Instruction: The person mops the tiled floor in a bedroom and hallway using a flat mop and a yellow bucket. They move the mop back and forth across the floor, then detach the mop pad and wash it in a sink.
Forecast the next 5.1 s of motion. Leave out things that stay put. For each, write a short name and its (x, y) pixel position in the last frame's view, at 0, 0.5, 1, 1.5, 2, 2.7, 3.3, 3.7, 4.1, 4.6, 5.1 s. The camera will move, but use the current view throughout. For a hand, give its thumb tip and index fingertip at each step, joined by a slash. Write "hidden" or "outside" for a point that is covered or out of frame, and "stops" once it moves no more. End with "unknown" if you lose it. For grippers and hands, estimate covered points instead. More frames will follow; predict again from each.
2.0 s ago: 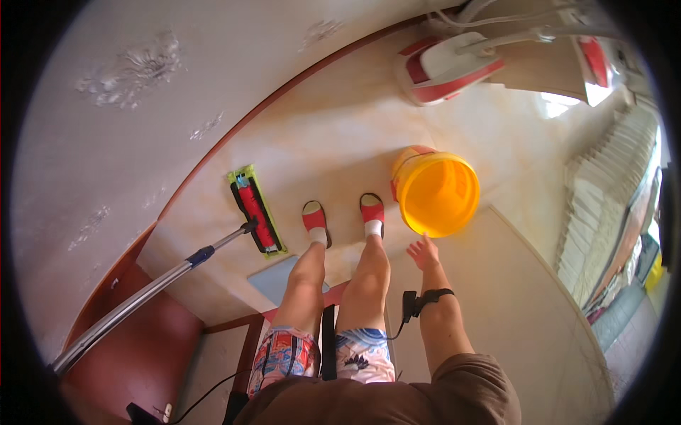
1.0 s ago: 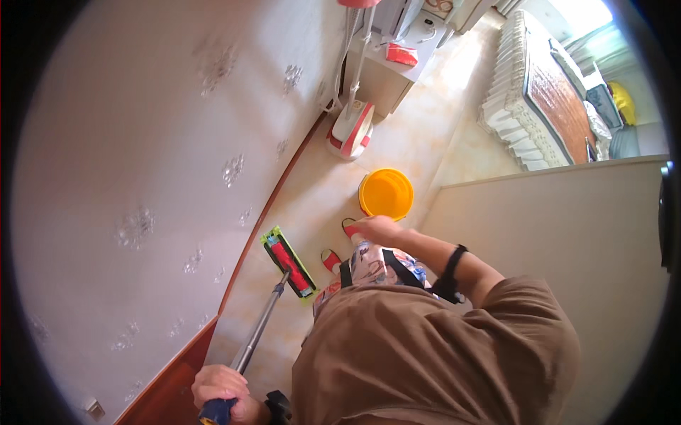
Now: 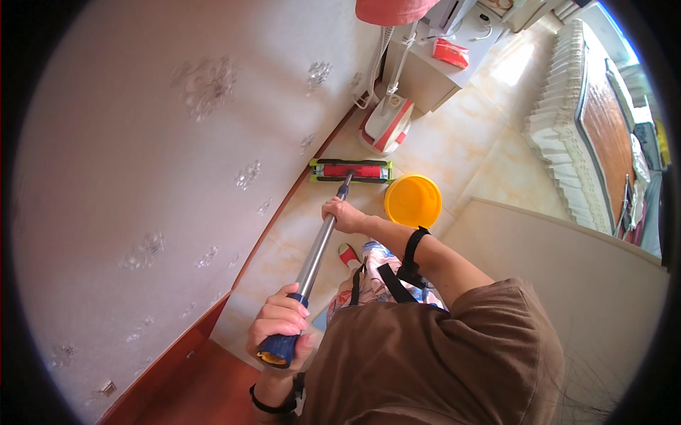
flat mop with red and green head and metal handle: (351, 172) (350, 146) (283, 217) (257, 274) (291, 225) (299, 184) (236, 286) (235, 287) (284, 231) (284, 221) (274, 220)
yellow plastic bucket: (413, 202) (413, 202) (413, 202) (413, 202) (413, 202) (413, 202) (413, 202) (413, 202) (413, 202) (398, 201) (344, 175)
left hand: (316, 333)/(292, 328) (347, 268)/(330, 262) (229, 350)/(219, 348) (233, 366)/(227, 367) (241, 419)/(227, 403) (271, 325)/(256, 318) (200, 388)/(200, 389) (215, 367)/(210, 364) (228, 309)/(222, 306) (235, 286)/(230, 285) (226, 283)/(221, 283)
right hand: (330, 221)/(326, 218) (345, 202)/(343, 200) (292, 263)/(290, 261) (262, 313)/(259, 313) (289, 276)/(286, 274) (326, 222)/(324, 221) (258, 324)/(253, 325) (317, 266)/(315, 257) (415, 232)/(411, 235) (403, 229)/(406, 224) (366, 197)/(370, 191)

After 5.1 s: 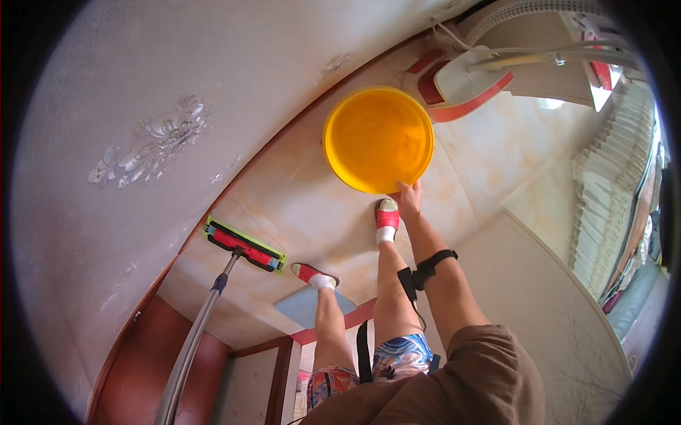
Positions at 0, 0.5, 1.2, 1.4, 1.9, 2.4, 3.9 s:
flat mop with red and green head and metal handle: (243, 246) (220, 276) outside hidden outside (658, 210) (444, 377)
yellow plastic bucket: (379, 140) (368, 126) stops
right hand: (399, 181)/(404, 171) (392, 208)/(400, 197) (318, 384)/(310, 362) (246, 415)/(215, 412) (403, 361)/(402, 354) (594, 187)/(594, 181) (363, 328)/(362, 327)

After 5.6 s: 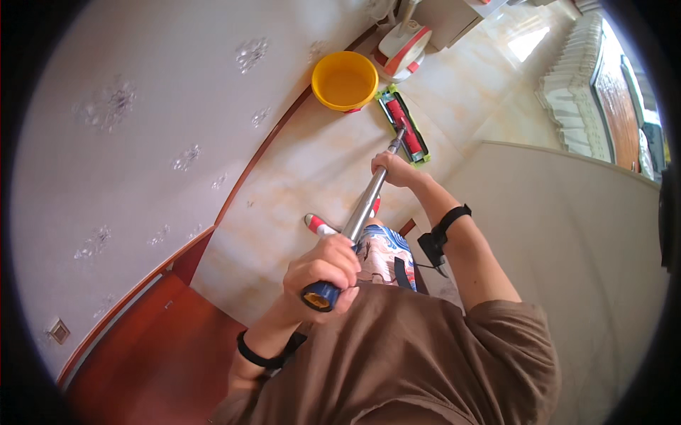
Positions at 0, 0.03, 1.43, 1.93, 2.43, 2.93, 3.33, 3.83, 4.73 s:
flat mop with red and green head and metal handle: (403, 127) (400, 128) (234, 188) (181, 284) (177, 311) (214, 301) (213, 292) (196, 314) (196, 280)
left hand: (353, 287)/(343, 286) (344, 291)/(334, 290) (217, 331)/(204, 331) (177, 386)/(173, 385) (177, 402)/(172, 401) (212, 402)/(204, 400) (206, 393)/(199, 393) (185, 400)/(182, 401) (200, 370)/(193, 370)
right hand: (376, 177)/(374, 175) (374, 180)/(371, 178) (290, 204)/(285, 203) (227, 300)/(222, 301) (212, 328)/(208, 329) (263, 302)/(257, 302) (257, 307)/(252, 307) (223, 339)/(218, 340) (257, 267)/(252, 268)

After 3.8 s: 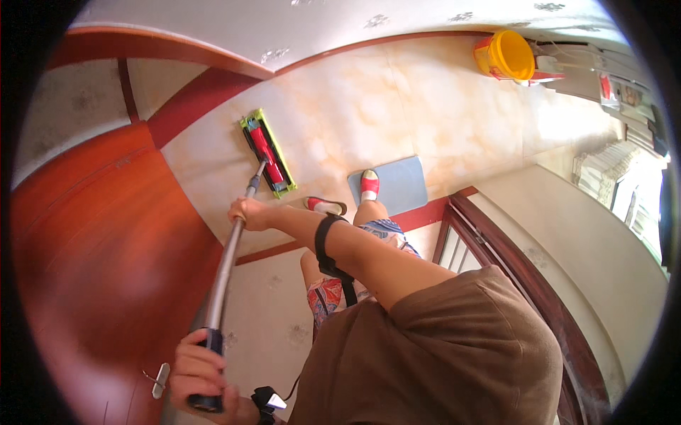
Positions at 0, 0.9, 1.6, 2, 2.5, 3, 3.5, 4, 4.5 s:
flat mop with red and green head and metal handle: (267, 155) (382, 86) (134, 185) (127, 195) (201, 289) (256, 316) (185, 268) (123, 170) (76, 191)
left hand: (236, 389)/(214, 393) (368, 284)/(349, 287) (94, 331)/(91, 328) (106, 373)/(123, 368) outside (299, 424)/(304, 418) (179, 401)/(184, 393) (122, 276)/(117, 263) (96, 249)/(95, 245)
right hand: (242, 229)/(234, 228) (398, 136)/(394, 133) (206, 199)/(199, 199) (216, 204)/(211, 212) (295, 248)/(296, 255) (325, 286)/(324, 287) (264, 220)/(263, 226) (188, 117)/(186, 126) unknown

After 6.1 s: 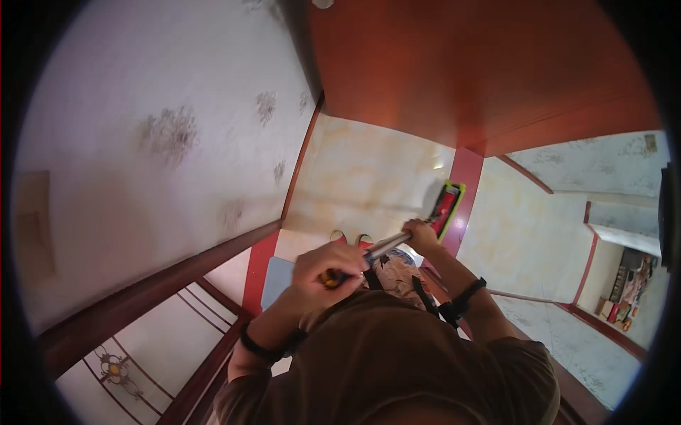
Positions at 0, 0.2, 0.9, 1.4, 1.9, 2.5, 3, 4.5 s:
flat mop with red and green head and metal handle: (443, 214) (374, 183) (325, 119) (480, 144) (515, 195) (350, 169) (326, 151) (274, 235)
left hand: (368, 281)/(364, 274) (299, 304)/(288, 303) (287, 195)/(271, 196) (475, 167)/(471, 165) (502, 221)/(503, 215) (281, 345)/(261, 344) (275, 270)/(264, 260) (216, 383)/(211, 383)
right hand: (406, 238)/(407, 233) (354, 222)/(356, 219) (304, 166)/(299, 165) (448, 186)/(450, 185) (498, 225)/(497, 224) (334, 217)/(332, 215) (293, 199)/(290, 197) (271, 262)/(271, 261)

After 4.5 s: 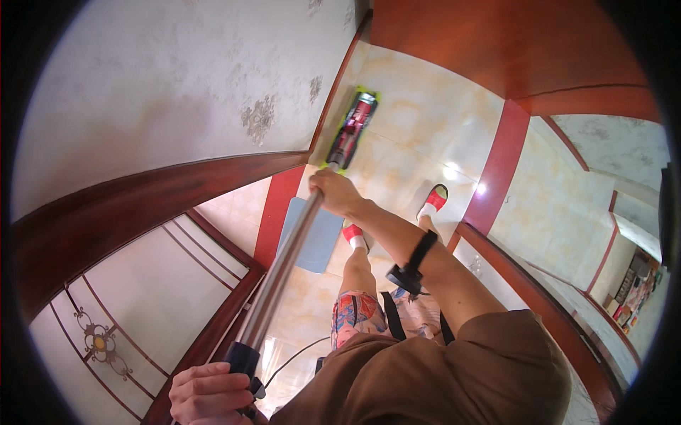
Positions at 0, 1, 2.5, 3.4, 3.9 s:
flat mop with red and green head and metal handle: (351, 131) (529, 174) (328, 159) (296, 138) (435, 162)
left hand: (247, 411)/(234, 413) (496, 228)/(503, 222) (239, 389)/(241, 382) (193, 414)/(196, 406) (439, 408)/(436, 410)
right hand: (318, 192)/(317, 191) (492, 206)/(490, 206) (340, 193)/(338, 191) (304, 203)/(299, 201) (396, 217)/(395, 216)

